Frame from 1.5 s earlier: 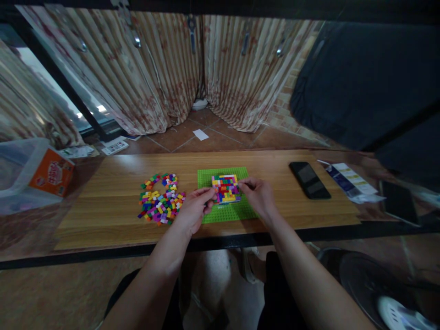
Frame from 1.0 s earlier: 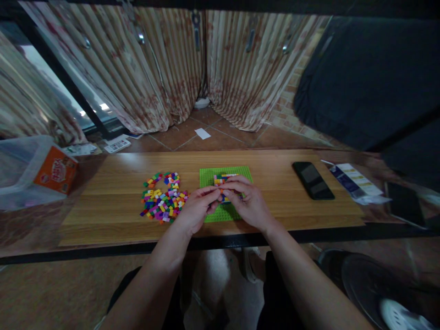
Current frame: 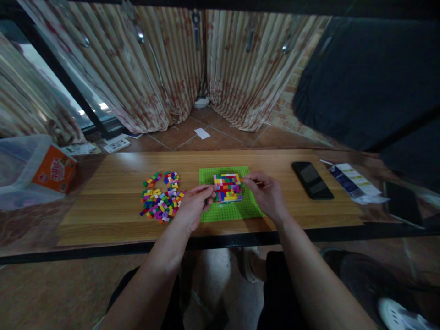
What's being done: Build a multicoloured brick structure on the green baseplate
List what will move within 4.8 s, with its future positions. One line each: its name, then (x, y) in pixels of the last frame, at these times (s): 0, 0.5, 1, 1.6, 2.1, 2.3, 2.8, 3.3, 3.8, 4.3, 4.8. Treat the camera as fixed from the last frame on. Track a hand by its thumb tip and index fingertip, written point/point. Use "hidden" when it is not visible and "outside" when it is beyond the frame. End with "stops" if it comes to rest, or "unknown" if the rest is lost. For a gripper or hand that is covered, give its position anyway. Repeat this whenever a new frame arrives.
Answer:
small dark purple brick: hidden hidden hidden hidden hidden hidden hidden (220, 188) (221, 187) (245, 182) (241, 189)
left hand: (217, 188)/(217, 190) (212, 192)/(213, 186) (213, 189)/(213, 186) (214, 191)/(215, 188) (212, 187)/(215, 186) (205, 180)/(215, 184) (201, 174)/(218, 179) (222, 191)/(222, 190) (225, 190)/(225, 195) (220, 188)/(219, 191) (222, 187)/(220, 191)
right hand: (245, 180)/(241, 183) (241, 187)/(240, 190) (242, 185)/(242, 189) (240, 186)/(241, 186) (240, 186)/(241, 187) (239, 183)/(237, 186) (212, 201)/(210, 196) (224, 188)/(218, 190) (225, 188)/(218, 189) (246, 179)/(247, 180) (244, 192)/(240, 191)

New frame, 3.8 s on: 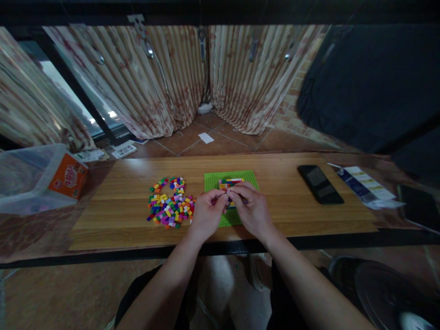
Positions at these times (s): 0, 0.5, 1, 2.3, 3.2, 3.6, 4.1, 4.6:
small dark purple brick: (228, 192) (252, 187) (247, 193) (245, 192) hidden hidden hidden hidden
left hand: (231, 195)/(232, 200) (227, 193)/(225, 196) (229, 192)/(226, 196) (227, 193)/(227, 196) (233, 192)/(228, 204) (232, 193)/(230, 204) (233, 195)/(228, 205) (223, 190)/(223, 195)
right hand: (231, 193)/(224, 194) (252, 184)/(253, 185) (250, 196)/(246, 195) (246, 191)/(246, 194) (236, 197)/(230, 191) (231, 198)/(226, 198) (231, 200)/(226, 199) (242, 193)/(242, 193)

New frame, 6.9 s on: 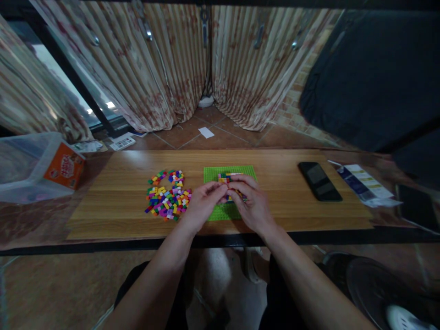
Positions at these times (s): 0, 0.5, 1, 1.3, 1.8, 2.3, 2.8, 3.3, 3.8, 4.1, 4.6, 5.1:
small red brick: hidden (228, 187) (229, 187) (246, 180) (234, 186) (234, 185) (233, 186) (233, 186) (232, 186) hidden hidden hidden
small lilac brick: hidden hidden hidden (222, 185) (223, 187) (224, 187) (224, 188) (224, 188) (223, 187) (224, 188) (226, 189) (243, 185)
right hand: (229, 191)/(223, 188) (230, 189)/(227, 190) (232, 189)/(229, 191) (246, 182)/(245, 182) (237, 190)/(232, 190) (240, 190)/(231, 188) (239, 191)/(232, 187) (237, 188)/(233, 190) (234, 185)/(242, 187) (234, 186)/(244, 187) (229, 193)/(225, 189) (243, 187)/(243, 188)

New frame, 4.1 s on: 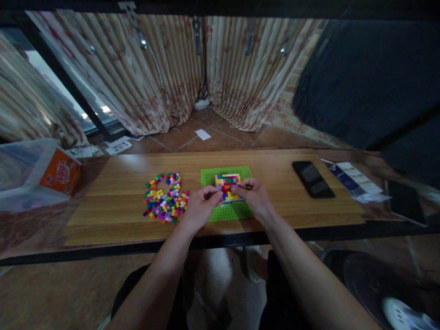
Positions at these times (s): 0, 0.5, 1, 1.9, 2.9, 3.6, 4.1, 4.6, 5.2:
small lilac brick: (221, 189) (223, 190) (238, 186) (237, 192) (235, 188) hidden hidden hidden hidden
left hand: (224, 193)/(223, 196) (227, 190)/(227, 193) (224, 188)/(224, 196) (228, 198)/(229, 200) (228, 200)/(229, 199) (217, 203)/(214, 199) (218, 320)/(216, 304) (179, 284)/(182, 267) (174, 238)/(172, 227)
right hand: (231, 187)/(240, 187) (225, 194)/(221, 190) (239, 187)/(239, 189) (240, 192)/(235, 194) (235, 190)/(237, 186) (250, 183)/(251, 185) (240, 294)/(229, 284) (189, 258)/(183, 253) (170, 220)/(168, 213)

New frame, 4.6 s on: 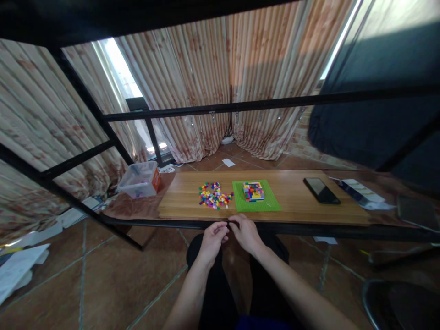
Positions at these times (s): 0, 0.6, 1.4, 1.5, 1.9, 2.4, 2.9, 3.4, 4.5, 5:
small purple brick: hidden hidden (217, 201) (220, 198) (259, 193) (255, 190) (254, 191) (255, 190) hidden hidden
left hand: (229, 227)/(228, 224) (221, 213)/(218, 211) (222, 212)/(217, 211) (222, 213)/(217, 211) (224, 214)/(220, 212) (224, 214)/(220, 213) (223, 215)/(220, 213) (225, 215)/(222, 213) (227, 214)/(225, 214) (225, 209)/(226, 213)
right hand: (231, 224)/(227, 222) (216, 207)/(214, 204) (216, 203)/(214, 203) (219, 200)/(216, 199) (259, 194)/(257, 193) (255, 191)/(252, 192) (256, 190)/(255, 187) (255, 187)/(259, 184) (228, 205)/(229, 205) (230, 211)/(229, 214)

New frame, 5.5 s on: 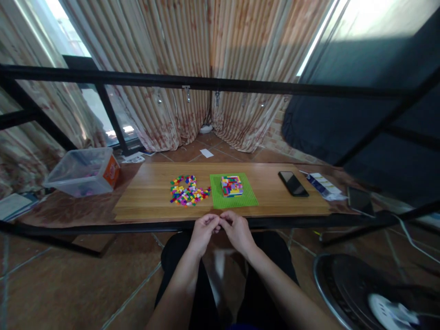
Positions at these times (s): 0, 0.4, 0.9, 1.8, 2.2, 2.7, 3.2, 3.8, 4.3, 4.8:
small white brick: (220, 218) (233, 209) (249, 197) (247, 186) (238, 183) (235, 184) hidden hidden hidden hidden
right hand: (220, 219)/(218, 220) (226, 222)/(225, 229) (245, 198)/(246, 198) (245, 186)/(244, 189) (236, 184)/(235, 185) (232, 185)/(233, 185) (232, 181)/(236, 183) (226, 221)/(221, 218) (227, 219)/(225, 220) (235, 191)/(233, 193)

